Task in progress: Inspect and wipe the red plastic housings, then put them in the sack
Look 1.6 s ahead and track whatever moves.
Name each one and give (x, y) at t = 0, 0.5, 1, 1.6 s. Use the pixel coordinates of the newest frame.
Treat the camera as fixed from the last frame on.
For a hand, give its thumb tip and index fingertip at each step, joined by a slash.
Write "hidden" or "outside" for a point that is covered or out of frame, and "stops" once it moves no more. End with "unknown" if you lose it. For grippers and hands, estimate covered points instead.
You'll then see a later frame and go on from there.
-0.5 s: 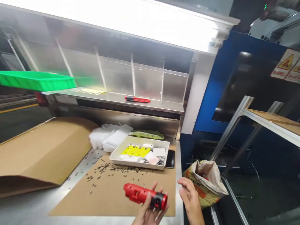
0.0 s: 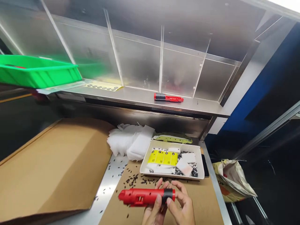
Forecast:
red plastic housing: (147, 197) (128, 197) (135, 180) (158, 176)
left hand: (158, 195)/(158, 183) (145, 188)/(147, 181) (145, 174)/(146, 169) (172, 173)/(167, 167)
right hand: (167, 199)/(165, 199) (152, 189)/(150, 189) (159, 184)/(158, 182) (174, 190)/(164, 177)

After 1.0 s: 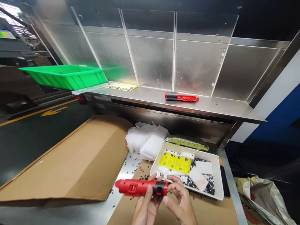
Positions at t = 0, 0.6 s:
red plastic housing: (142, 187) (165, 187)
left hand: (152, 184)/(154, 175) (182, 188)/(178, 177)
right hand: (166, 199)/(166, 194) (184, 214)/(173, 190)

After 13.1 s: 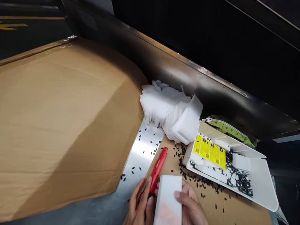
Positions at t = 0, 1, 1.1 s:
left hand: (146, 199)/(149, 181) (155, 208)/(147, 188) (154, 205)/(146, 188)
right hand: (179, 190)/(170, 179) (162, 213)/(163, 191) (163, 201)/(162, 183)

